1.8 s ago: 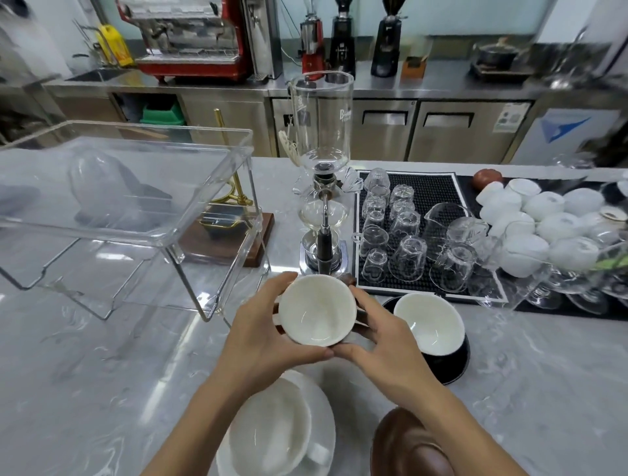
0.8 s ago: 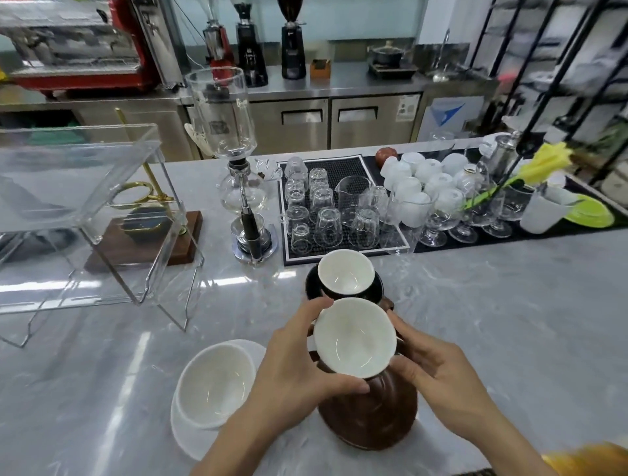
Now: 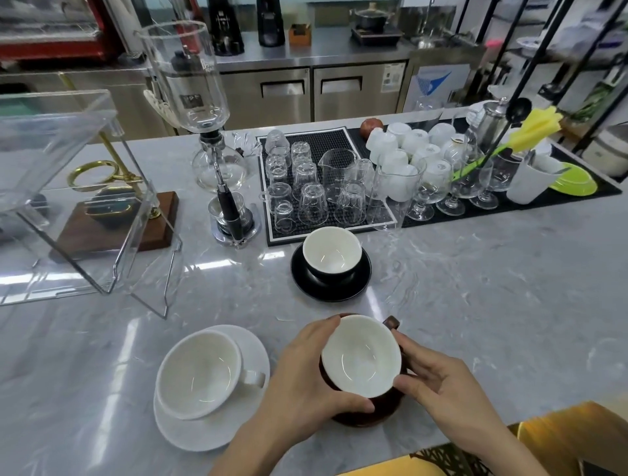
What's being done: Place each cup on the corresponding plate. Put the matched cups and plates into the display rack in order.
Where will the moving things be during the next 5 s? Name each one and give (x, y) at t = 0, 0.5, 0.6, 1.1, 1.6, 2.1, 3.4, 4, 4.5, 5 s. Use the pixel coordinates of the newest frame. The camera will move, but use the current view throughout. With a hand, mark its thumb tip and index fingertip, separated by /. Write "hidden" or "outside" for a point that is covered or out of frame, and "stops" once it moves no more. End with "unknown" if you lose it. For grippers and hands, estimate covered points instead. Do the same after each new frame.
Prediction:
brown cup with white inside: (361, 356) (361, 358) (362, 358) (360, 357) (359, 356) (359, 357) (360, 330) (231, 241) outside outside
brown saucer: (361, 385) (361, 385) (361, 385) (361, 385) (361, 385) (361, 385) (360, 350) (287, 282) (99, 181) outside
left hand: (377, 416)/(368, 325) (376, 419)/(363, 324) (376, 419)/(362, 324) (373, 412)/(358, 323) (372, 409)/(351, 320) (338, 375)/(323, 339) (330, 347)/(318, 319) (184, 272)/(175, 253) outside outside
right hand: (393, 382)/(386, 333) (395, 385)/(389, 336) (395, 385)/(389, 337) (392, 383)/(389, 335) (395, 384)/(392, 335) (413, 375)/(407, 338) (401, 340)/(395, 308) (300, 252)/(290, 210) outside outside

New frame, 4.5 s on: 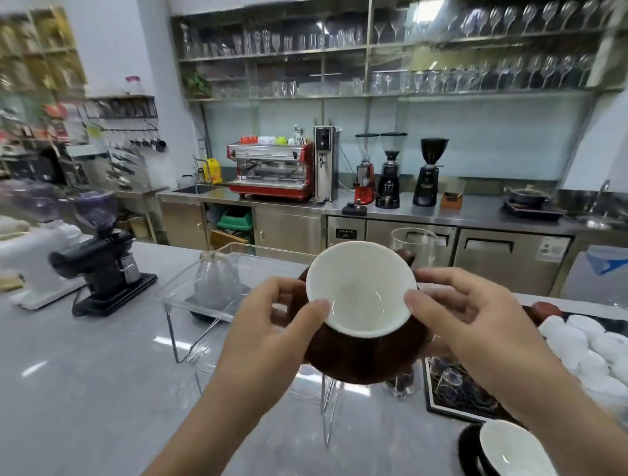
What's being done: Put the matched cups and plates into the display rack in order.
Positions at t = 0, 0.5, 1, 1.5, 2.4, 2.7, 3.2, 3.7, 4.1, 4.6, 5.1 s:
brown cup with white inside: (360, 299) (302, 245) (305, 259) stops
brown saucer: (362, 334) (302, 273) (305, 280) stops
left hand: (326, 307)/(320, 295) (278, 243)/(274, 249) (286, 260)/(284, 263) (288, 257)/(283, 262) (286, 241)/(276, 246) (300, 240)/(293, 230) (326, 308)/(326, 275) (345, 457)/(345, 403) outside/(346, 473) outside outside
right hand: (410, 304)/(405, 279) (330, 235)/(333, 239) (332, 254)/(333, 253) (329, 258)/(330, 255) (334, 241)/(338, 249) (333, 240)/(343, 242) (345, 298)/(342, 273) (382, 433)/(387, 378) outside/(416, 466) outside outside

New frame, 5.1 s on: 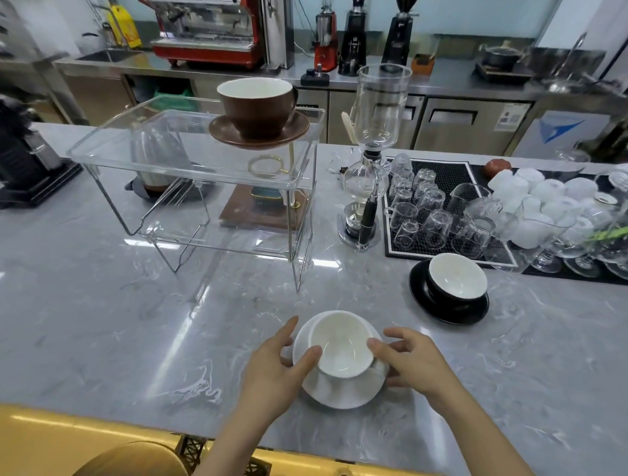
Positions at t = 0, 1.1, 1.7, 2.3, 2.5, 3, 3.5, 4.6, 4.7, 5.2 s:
white cup: (342, 345) (308, 348) (206, 315) (168, 239) (172, 217) (202, 190) (225, 181) (231, 187) stops
white saucer: (341, 367) (308, 367) (208, 336) (173, 266) (178, 245) (206, 216) (229, 208) (235, 207) stops
left hand: (321, 345)/(296, 312) (289, 357)/(270, 342) (181, 327)/(161, 324) (151, 243)/(124, 255) (155, 219)/(132, 232) (181, 186)/(164, 198) (203, 176)/(198, 182) (187, 187)/(189, 191) (191, 202)/(190, 199) (182, 269)/(176, 235)
right hand: (367, 342)/(382, 331) (340, 344)/(340, 348) (252, 308)/(264, 302) (208, 234)/(215, 243) (209, 209)/(213, 219) (227, 181)/(238, 177) (247, 169)/(258, 177) (238, 184)/(241, 177) (230, 192)/(232, 178) (200, 261)/(214, 217)

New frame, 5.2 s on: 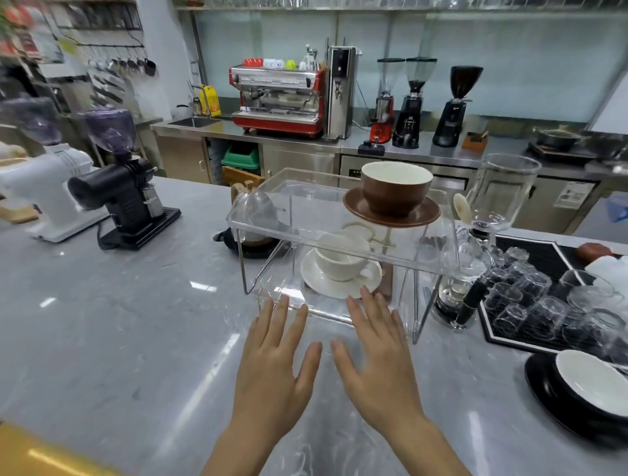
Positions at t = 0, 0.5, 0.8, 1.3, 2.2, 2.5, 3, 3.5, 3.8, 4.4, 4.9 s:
black cup with white inside: (592, 387) (592, 387) (592, 387) (592, 387) (592, 387) (592, 387) (589, 387) (593, 388) (599, 389) outside outside
black saucer: (576, 402) (576, 402) (576, 402) (576, 402) (576, 402) (576, 402) (580, 410) (583, 410) (588, 409) (624, 356) outside
left hand: (315, 344)/(303, 304) (362, 430)/(348, 379) (407, 445)/(393, 394) (501, 424)/(482, 379) (577, 371)/(549, 349) (571, 371)/(527, 345) (566, 375)/(521, 362) (571, 384)/(539, 381) (567, 389)/(540, 380) (615, 357)/(564, 327) (627, 321)/(576, 281)
right hand: (333, 337)/(347, 292) (375, 430)/(379, 374) (424, 441)/(428, 387) (531, 427)/(533, 381) outside outside (623, 399)/(627, 389) (621, 398)/(621, 404) outside outside outside

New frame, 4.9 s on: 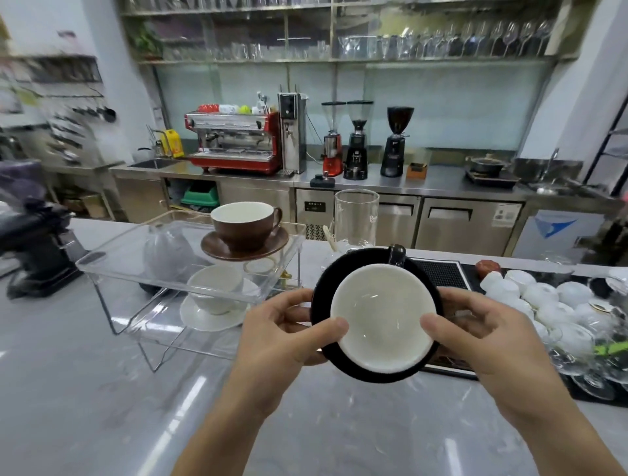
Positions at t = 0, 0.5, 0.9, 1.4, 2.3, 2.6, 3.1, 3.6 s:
black cup with white inside: (383, 318) (248, 260) (140, 217) (108, 201) (136, 224) (138, 228) stops
black saucer: (377, 316) (244, 259) (135, 223) (110, 225) (135, 248) (138, 252) stops
left hand: (343, 331)/(332, 298) (212, 275)/(208, 246) (100, 233)/(109, 212) (79, 209)/(83, 212) (105, 219)/(89, 231) (108, 218)/(93, 230) (113, 218)/(97, 230) (114, 216)/(99, 233)
right hand: (418, 330)/(425, 291) (291, 261)/(304, 228) (184, 217)/(195, 199) (142, 195)/(165, 206) (168, 217)/(186, 207) (168, 220)/(188, 214) (172, 236)/(187, 229) (177, 219)/(183, 222)

